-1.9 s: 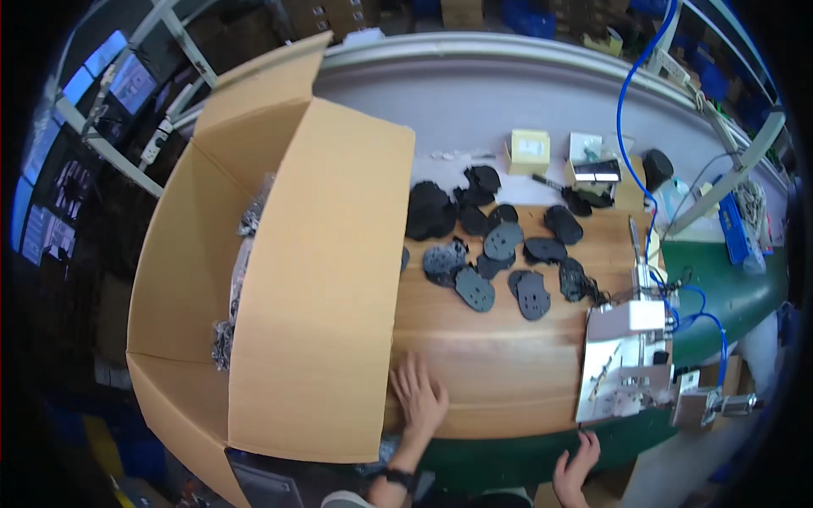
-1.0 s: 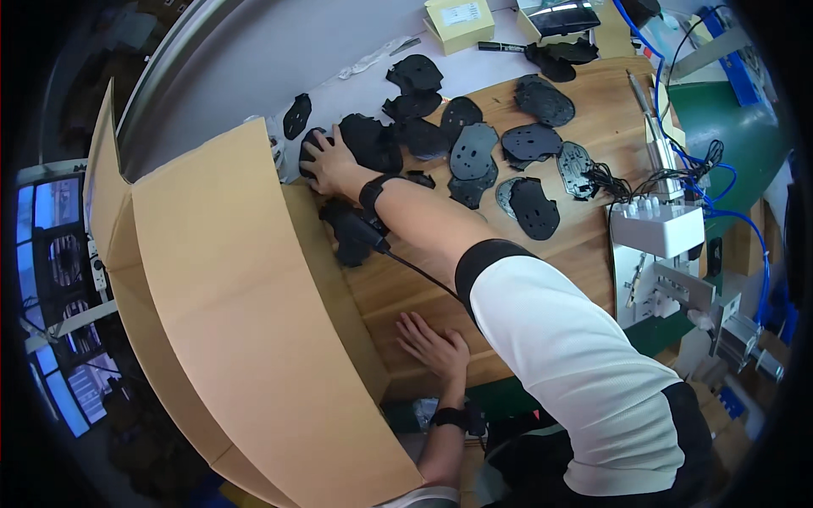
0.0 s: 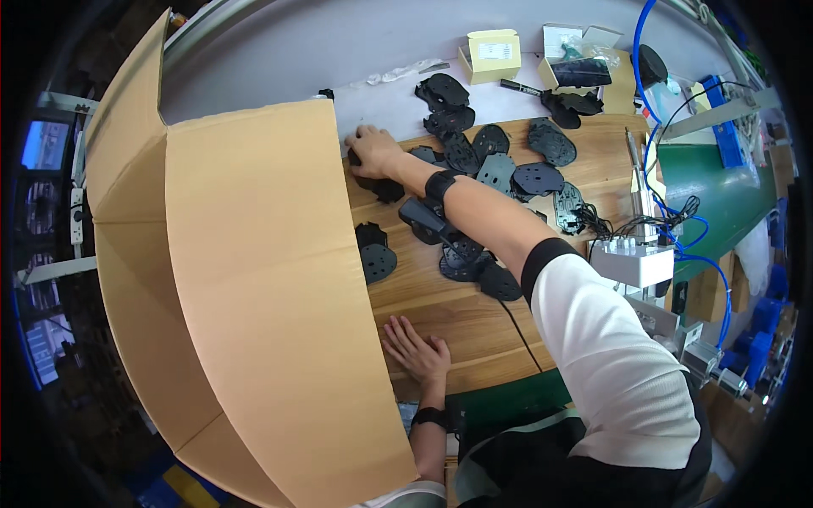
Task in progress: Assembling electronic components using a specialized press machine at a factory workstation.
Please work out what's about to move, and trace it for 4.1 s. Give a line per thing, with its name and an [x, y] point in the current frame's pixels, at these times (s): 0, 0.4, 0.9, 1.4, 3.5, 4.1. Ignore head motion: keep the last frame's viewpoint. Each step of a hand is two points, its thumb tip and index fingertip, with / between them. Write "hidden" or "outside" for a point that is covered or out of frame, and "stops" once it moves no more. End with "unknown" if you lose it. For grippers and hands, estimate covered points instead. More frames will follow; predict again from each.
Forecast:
small stack of black plates: [442, 93] [442, 93] [438, 103] [413, 185] hidden hidden
right hand: [354, 168]/[351, 144] [391, 138]/[385, 113] [434, 124]/[432, 99] [430, 171]/[434, 172] [420, 124]/[422, 95] [471, 181]/[469, 167]

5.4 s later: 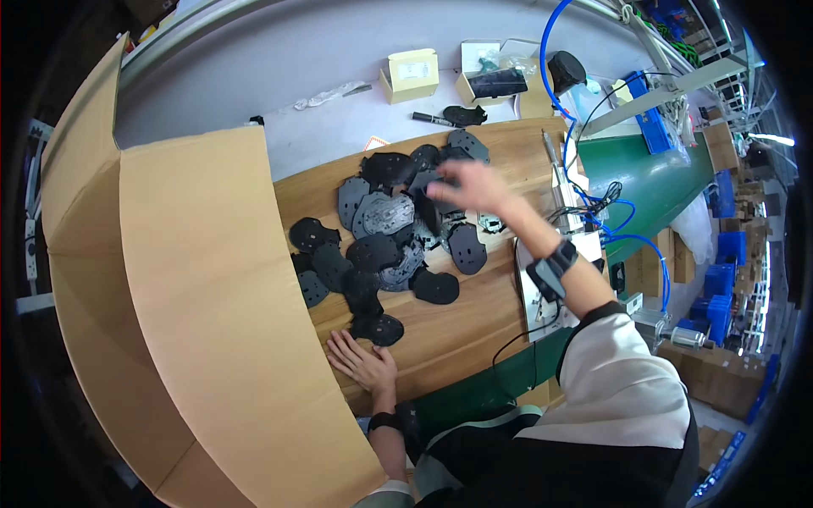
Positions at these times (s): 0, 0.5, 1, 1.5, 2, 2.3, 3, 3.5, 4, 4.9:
pile of black plastic plates: [391, 229] [391, 229] [408, 235] [390, 249] [391, 277] [399, 271] [402, 281] [409, 289] stops
black plastic plate with ragged edge: hidden hidden hidden hidden [497, 251] [497, 251] [497, 251] [498, 303] [478, 420] hidden
flat black plastic plate: [465, 116] [470, 119] [487, 178] hidden hidden hidden hidden hidden hidden hidden
left hand: [373, 348]/[340, 331] [373, 345]/[340, 328] [373, 341]/[340, 324] [367, 344]/[337, 327] [370, 342]/[337, 330] [373, 339]/[345, 323] [370, 336]/[349, 321] [373, 343]/[347, 332] [461, 436]/[457, 418] [388, 456]/[384, 443]
right hand: [441, 181]/[446, 162] [462, 121]/[472, 107] [465, 176]/[466, 160] [379, 185]/[375, 158] [369, 253]/[359, 233] [325, 268]/[317, 251] [432, 232]/[446, 200] [511, 329]/[522, 310] [494, 447]/[494, 433] [501, 460]/[498, 454]

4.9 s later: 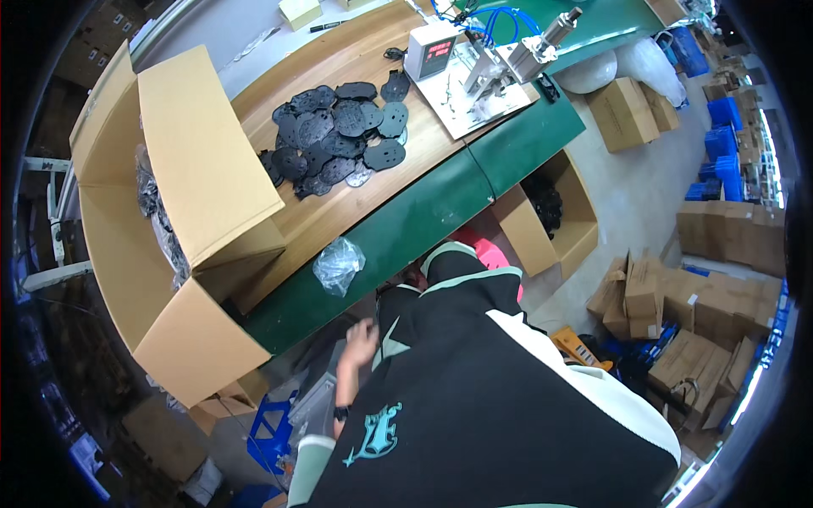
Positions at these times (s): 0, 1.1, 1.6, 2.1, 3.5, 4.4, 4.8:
black oval plastic plate: hidden hidden hidden hidden [377, 174] [505, 111] [486, 99]
left hand: [377, 330]/[372, 320] [375, 391]/[375, 387] [452, 405]/[455, 409] [436, 337]/[436, 332] [364, 201]/[361, 192] [387, 185]/[383, 170] [383, 186]/[381, 171]
right hand: [509, 314]/[506, 312] [590, 322]/[591, 322] [630, 297]/[634, 298] [518, 261]/[513, 265] [395, 193]/[383, 176] [503, 113]/[500, 105] [496, 107]/[486, 98]

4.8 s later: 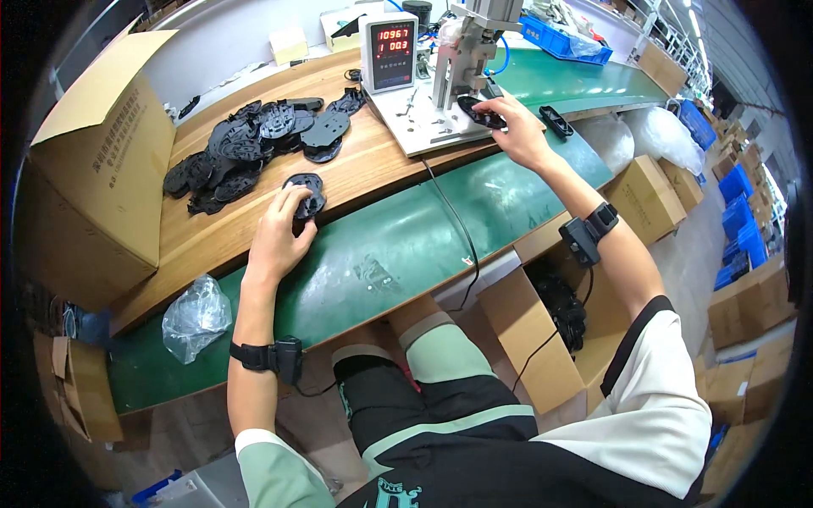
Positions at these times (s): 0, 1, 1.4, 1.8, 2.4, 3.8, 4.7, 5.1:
black oval plastic plate: [480, 112] [474, 116] [474, 116] [472, 115] [474, 116] [483, 189] stops
black oval plastic plate: [305, 196] [299, 192] [299, 189] [295, 194] [297, 193] [480, 118] stops
black oval plastic plate: [325, 128] [325, 128] [325, 128] [325, 128] [325, 128] [328, 142] [317, 151] [322, 149]
left hand: [308, 222]/[307, 194] [295, 213]/[302, 180] [294, 211]/[297, 184] [290, 209]/[294, 183] [292, 210]/[294, 181] [349, 187]/[342, 163] [324, 169]/[318, 152] [317, 167]/[316, 141]

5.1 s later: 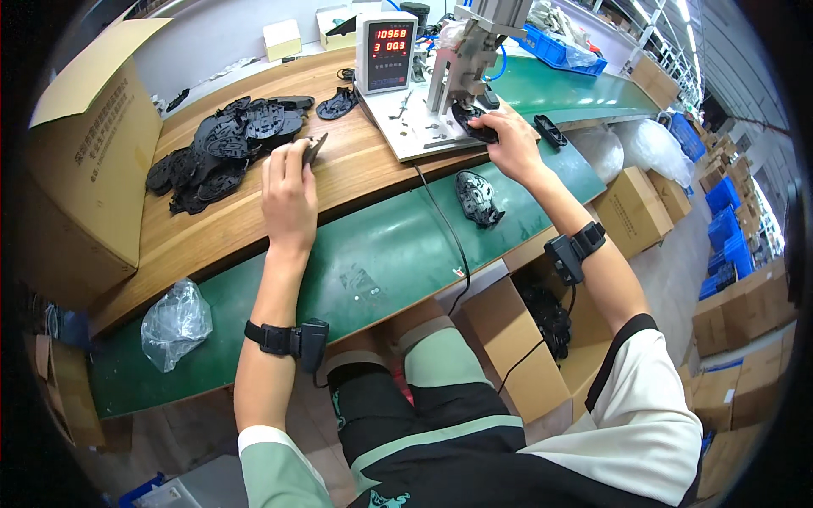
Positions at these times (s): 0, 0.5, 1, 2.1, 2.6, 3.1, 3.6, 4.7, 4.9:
black oval plastic plate: [474, 121] [475, 121] [475, 122] [514, 194] stops
black oval plastic plate: [314, 149] [356, 160] [362, 168] [377, 170] [481, 114] [477, 121] stops
black oval plastic plate: hidden [261, 190] [261, 190] [320, 172] [320, 167] [339, 170] [342, 167] stops
left hand: [308, 167]/[309, 140] [343, 182]/[345, 153] [357, 191]/[353, 163] [340, 190]/[337, 159] [339, 194]/[336, 171] [351, 203]/[351, 177] [340, 183]/[337, 152] [340, 194]/[345, 164] [336, 192]/[336, 164]
right hand: [496, 138]/[477, 123] [497, 139]/[478, 123] [498, 139]/[479, 123] [394, 197]/[379, 174] [497, 135]/[484, 117] [496, 140]/[482, 126] stops

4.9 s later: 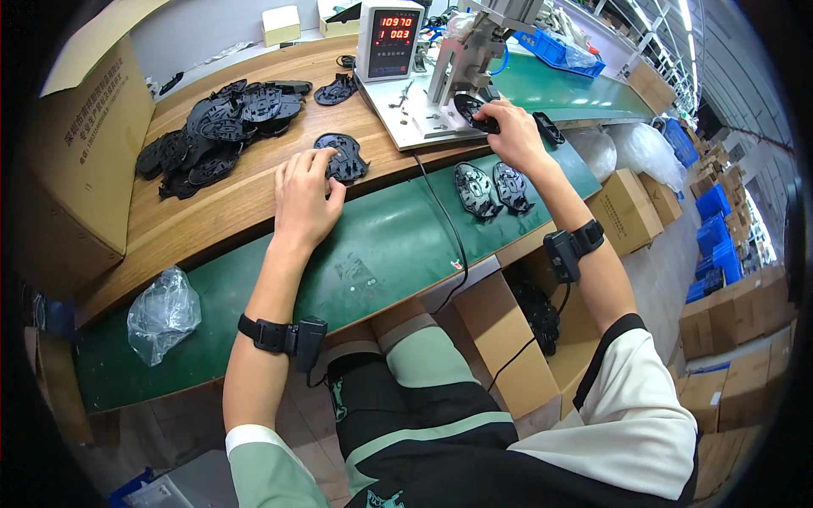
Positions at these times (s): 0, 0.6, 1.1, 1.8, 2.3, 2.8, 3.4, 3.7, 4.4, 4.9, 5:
black oval plastic plate: [475, 112] [469, 187] [479, 188] stops
black oval plastic plate: [340, 157] [344, 156] [357, 179] [482, 120] [477, 113] [464, 158] [444, 196] stops
black oval plastic plate: hidden [216, 169] [273, 150] [326, 159] [322, 160] [338, 159] [337, 157] [412, 144] [473, 115] stops
black oval plastic plate: hidden hidden hidden hidden hidden hidden [240, 133] [248, 125] [345, 163] stops
left hand: [331, 180]/[331, 152] [275, 171]/[250, 151] [283, 153]/[271, 145] [334, 176]/[332, 161] [337, 187]/[335, 165] [301, 164]/[293, 136] [264, 163]/[244, 141] [257, 142]/[245, 137] [334, 193]/[336, 165] [344, 191]/[350, 161] [346, 191]/[352, 159]
right hand: [495, 132]/[480, 117] [470, 198]/[466, 167] [382, 200]/[369, 180] [492, 137]/[482, 117] [496, 135]/[479, 118] [483, 172]/[467, 155] [348, 197]/[328, 157] [427, 166]/[417, 147] [491, 135]/[477, 119] stops

